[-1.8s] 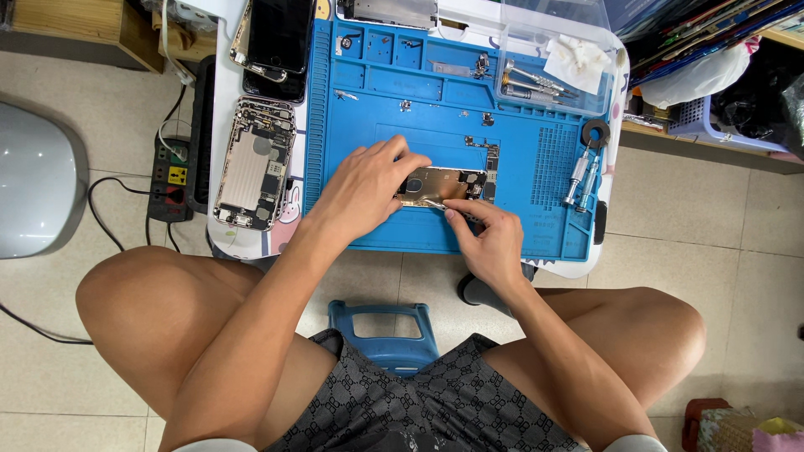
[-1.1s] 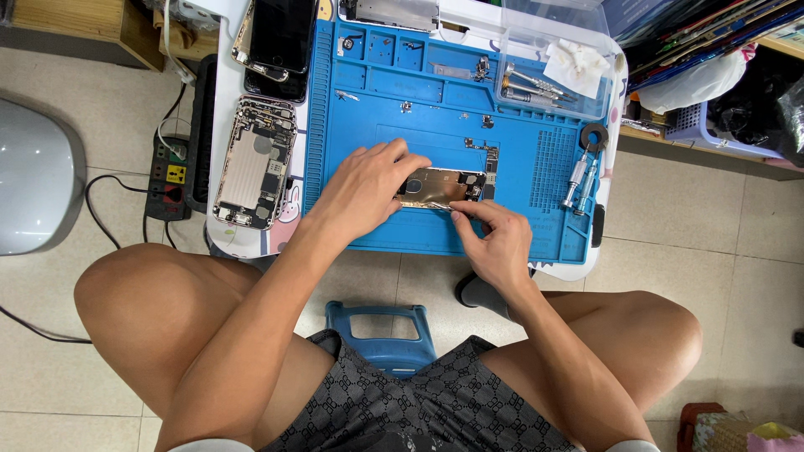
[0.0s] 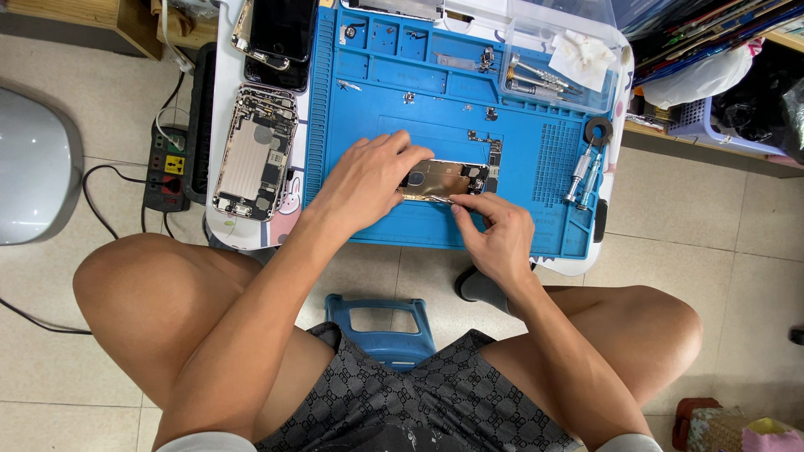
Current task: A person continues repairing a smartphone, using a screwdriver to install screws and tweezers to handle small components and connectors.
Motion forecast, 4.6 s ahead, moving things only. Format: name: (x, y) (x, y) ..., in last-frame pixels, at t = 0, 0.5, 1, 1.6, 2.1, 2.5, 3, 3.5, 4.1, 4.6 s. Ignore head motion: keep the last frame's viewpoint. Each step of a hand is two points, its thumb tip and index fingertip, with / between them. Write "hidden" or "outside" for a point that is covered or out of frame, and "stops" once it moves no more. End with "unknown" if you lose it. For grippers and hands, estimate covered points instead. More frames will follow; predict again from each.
metal tweezers: (454, 203) (453, 202) (452, 201) (444, 202) (441, 202) (443, 201) (443, 202) (437, 204) (446, 203) (447, 202)
right hand: (459, 202)/(449, 197) (456, 203)/(448, 198) (458, 201)/(447, 197) (454, 203)/(445, 205) (454, 202)/(443, 203) (451, 207)/(445, 206) (451, 205)/(446, 205) (443, 213)/(440, 209) (456, 209)/(447, 205) (455, 206)/(447, 202)

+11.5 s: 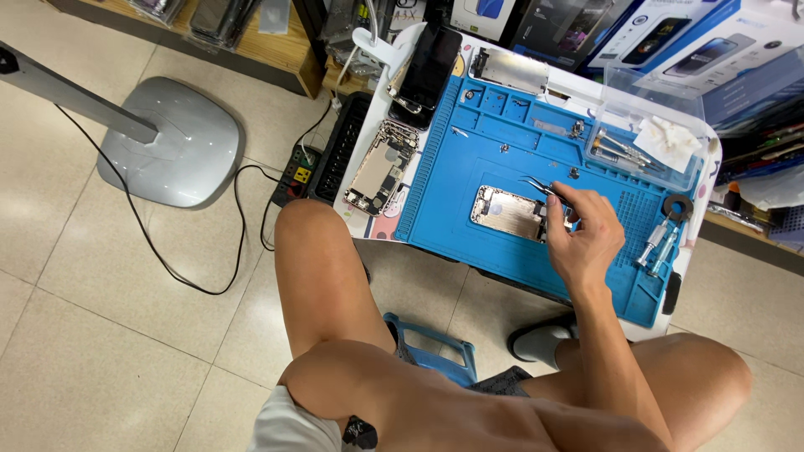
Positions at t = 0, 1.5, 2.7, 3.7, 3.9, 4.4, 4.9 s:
open gold smartphone housing: (516, 215) (515, 211) (514, 211) (506, 211) (492, 213) (495, 216) (507, 211)
metal tweezers: (551, 192) (510, 222) (514, 221) (516, 169) (480, 139) (475, 135) (511, 148)
small silver metal bracket: (462, 133) (462, 133) (462, 133) (462, 133) (462, 133) (458, 131) (497, 143)
left hand: (345, 380)/outside (471, 222)/(506, 186) (471, 221)/(507, 189) (478, 229)/(492, 187) (475, 224)/(480, 192) (479, 219)/(475, 190) (493, 201)/(493, 176)
right hand: (555, 196)/(553, 187) (515, 223)/(511, 220) (518, 222)/(515, 218) (517, 168)/(515, 162) (487, 144)/(484, 140) (480, 137)/(475, 135) (513, 151)/(507, 145)

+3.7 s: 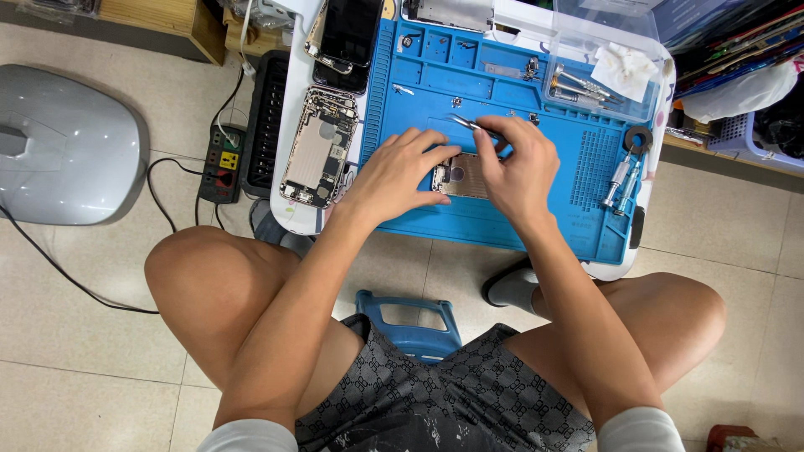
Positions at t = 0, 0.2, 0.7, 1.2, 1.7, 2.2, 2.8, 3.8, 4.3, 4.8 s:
metal tweezers: (479, 129) (432, 99) (425, 94) (471, 106) (523, 173) (538, 163) (523, 164) (523, 166) (518, 166) (484, 188)
small silver metal bracket: (407, 90) (407, 90) (404, 89) (451, 99) (500, 165) (495, 152) (489, 154) (488, 154) (484, 155) (456, 187)
left hand: (445, 202)/(454, 152) (441, 196)/(441, 159) (444, 190)/(435, 158) (457, 169)/(453, 140) (491, 168)/(505, 157) (486, 142)/(487, 133) (484, 152)/(487, 145) (482, 151)/(486, 146) (475, 146)/(477, 142) (437, 182)/(445, 178)
right hand: (479, 128)/(477, 122) (441, 104)/(438, 99) (432, 96)/(426, 93) (473, 109)/(465, 103) (527, 170)/(518, 166) (547, 164)/(542, 156) (536, 164)/(529, 164) (537, 166)/(528, 166) (535, 164)/(523, 168) (498, 188)/(492, 192)

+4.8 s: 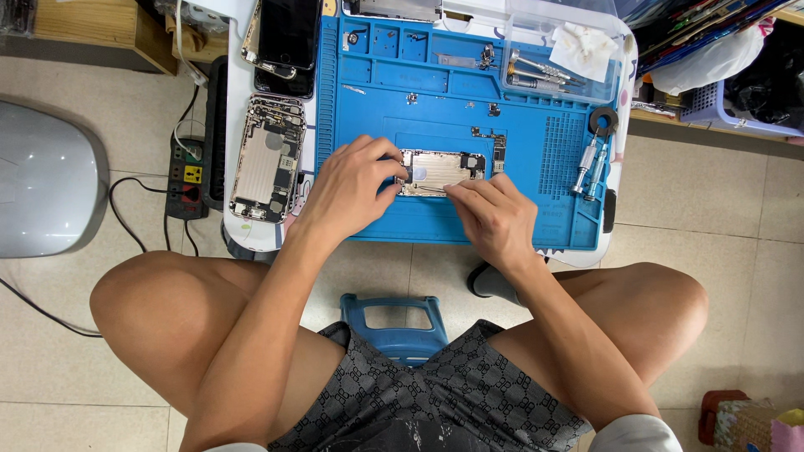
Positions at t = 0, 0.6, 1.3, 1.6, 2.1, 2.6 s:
left hand: (395, 186)/(402, 181) (393, 195)/(397, 195) stops

